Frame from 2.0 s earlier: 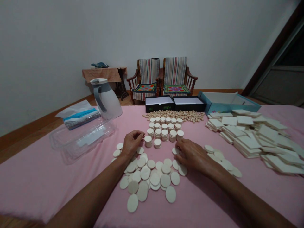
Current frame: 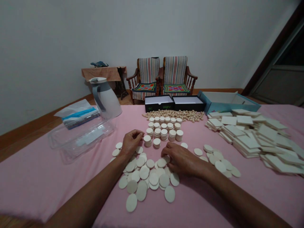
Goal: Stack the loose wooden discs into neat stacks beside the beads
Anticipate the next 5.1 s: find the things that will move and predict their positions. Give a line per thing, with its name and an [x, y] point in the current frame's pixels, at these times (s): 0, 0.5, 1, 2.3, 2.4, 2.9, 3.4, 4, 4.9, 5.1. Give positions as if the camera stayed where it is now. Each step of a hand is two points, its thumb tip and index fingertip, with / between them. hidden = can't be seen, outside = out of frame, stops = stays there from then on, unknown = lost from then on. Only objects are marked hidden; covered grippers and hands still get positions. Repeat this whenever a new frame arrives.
pale wooden disc: [166, 158] [168, 152] [157, 140] [157, 141] [157, 140] [155, 142] [155, 142] [157, 140] hidden hidden
pale wooden disc: [161, 163] [161, 163] [161, 163] [161, 163] [161, 163] [161, 163] [161, 163] [161, 160] [157, 139] [157, 139]
right hand: [172, 161]/[165, 159] [170, 155]/[167, 152] [160, 143]/[157, 138] [164, 145]/[160, 140] [159, 145]/[156, 139] [154, 145]/[150, 136] [154, 144]/[150, 137] [167, 163]/[161, 162] [163, 136]/[163, 137] [166, 142]/[164, 141]

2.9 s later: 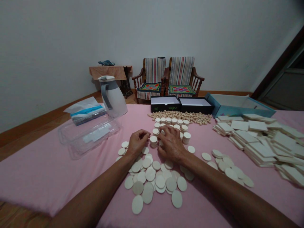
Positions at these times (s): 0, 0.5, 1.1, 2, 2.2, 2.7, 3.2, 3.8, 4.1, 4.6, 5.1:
pale wooden disc: [169, 164] [169, 164] [169, 162] [164, 140] stops
pale wooden disc: [191, 149] [191, 149] [191, 149] [191, 149] [191, 149] [191, 149] [191, 149] [192, 149] [191, 148] [173, 147] [173, 147]
left hand: [151, 135]/[151, 136] [151, 135]/[151, 136] [151, 135]/[151, 135] [149, 136]/[151, 135] [148, 138]/[151, 135] [149, 138]/[152, 136] [147, 136]/[149, 132] [167, 152]/[174, 152] [161, 139]/[165, 134] [148, 130]/[147, 125] [144, 129]/[144, 125]
right hand: [160, 146]/[157, 136] [160, 145]/[157, 138] [174, 166]/[168, 164] [170, 138]/[170, 139] [173, 144]/[170, 142] [172, 147]/[167, 145] [184, 141]/[180, 142] [194, 152]/[189, 148] [193, 151]/[189, 147] [176, 150]/[173, 145] [184, 151]/[181, 150]

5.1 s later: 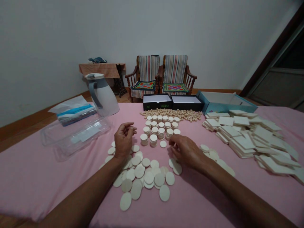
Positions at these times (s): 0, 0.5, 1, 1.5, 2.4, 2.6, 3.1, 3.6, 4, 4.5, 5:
pale wooden disc: [178, 156] [177, 156] [175, 154] [176, 154] [163, 144] [163, 144] [162, 144] [162, 144] [162, 144] hidden hidden
pale wooden disc: [172, 163] [172, 163] [172, 163] [172, 163] [172, 163] [172, 163] [172, 163] [170, 163] [167, 153] [164, 143] [162, 143]
pale wooden disc: [177, 168] [177, 168] [177, 168] [177, 168] [177, 168] [177, 168] [177, 168] [179, 174] [180, 178] stops
right hand: [173, 147]/[170, 147] [182, 159]/[177, 159] [182, 155]/[176, 153] [177, 158]/[175, 153] [165, 148]/[162, 143] [164, 147]/[161, 142] [170, 148]/[165, 146] [172, 166]/[170, 163] [170, 157]/[166, 153] [166, 147]/[165, 143] [169, 146]/[166, 145]

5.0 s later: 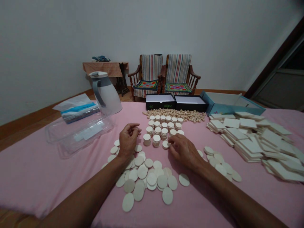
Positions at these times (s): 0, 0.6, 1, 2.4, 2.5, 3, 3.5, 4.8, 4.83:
pale wooden disc: hidden hidden [180, 158] [166, 142] stops
pale wooden disc: [167, 172] [167, 172] [167, 172] [167, 172] [167, 172] [167, 172] [167, 172] [170, 146] [169, 145]
right hand: [172, 147]/[169, 145] [173, 152]/[169, 153] [181, 153]/[177, 152] [170, 146]/[166, 141] [171, 147]/[166, 142] [171, 155]/[168, 156] [174, 163]/[170, 162] [173, 150]/[172, 148] [172, 149]/[172, 147]

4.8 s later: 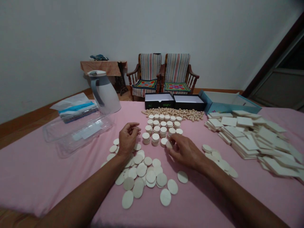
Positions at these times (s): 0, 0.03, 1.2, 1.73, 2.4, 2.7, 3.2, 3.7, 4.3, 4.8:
pale wooden disc: [156, 163] [156, 163] [157, 163] [166, 139] [165, 140] [164, 139] [164, 139] [164, 139] [164, 139] hidden
pale wooden disc: [197, 151] [197, 151] [197, 151] [197, 151] [197, 151] [197, 151] [197, 151] [182, 155] [178, 152] [165, 138]
right hand: [172, 149]/[171, 147] [171, 148]/[171, 146] [164, 168]/[157, 166] [167, 142]/[168, 140] [174, 145]/[172, 147] [172, 145]/[170, 146] [204, 155]/[195, 150] [184, 153]/[180, 149] [184, 156]/[179, 152] [167, 142]/[170, 142]

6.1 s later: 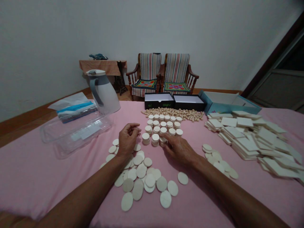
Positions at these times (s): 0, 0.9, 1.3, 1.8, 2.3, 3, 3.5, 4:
pale wooden disc: [207, 148] [206, 148] [184, 145] [170, 138] [172, 132] [175, 145] stops
right hand: [166, 145]/[161, 140] [209, 148]/[202, 144] [185, 148]/[182, 144] [173, 142]/[170, 137] [174, 137]/[173, 139] [178, 148]/[175, 146] [188, 142]/[186, 143] [203, 159]/[196, 156]

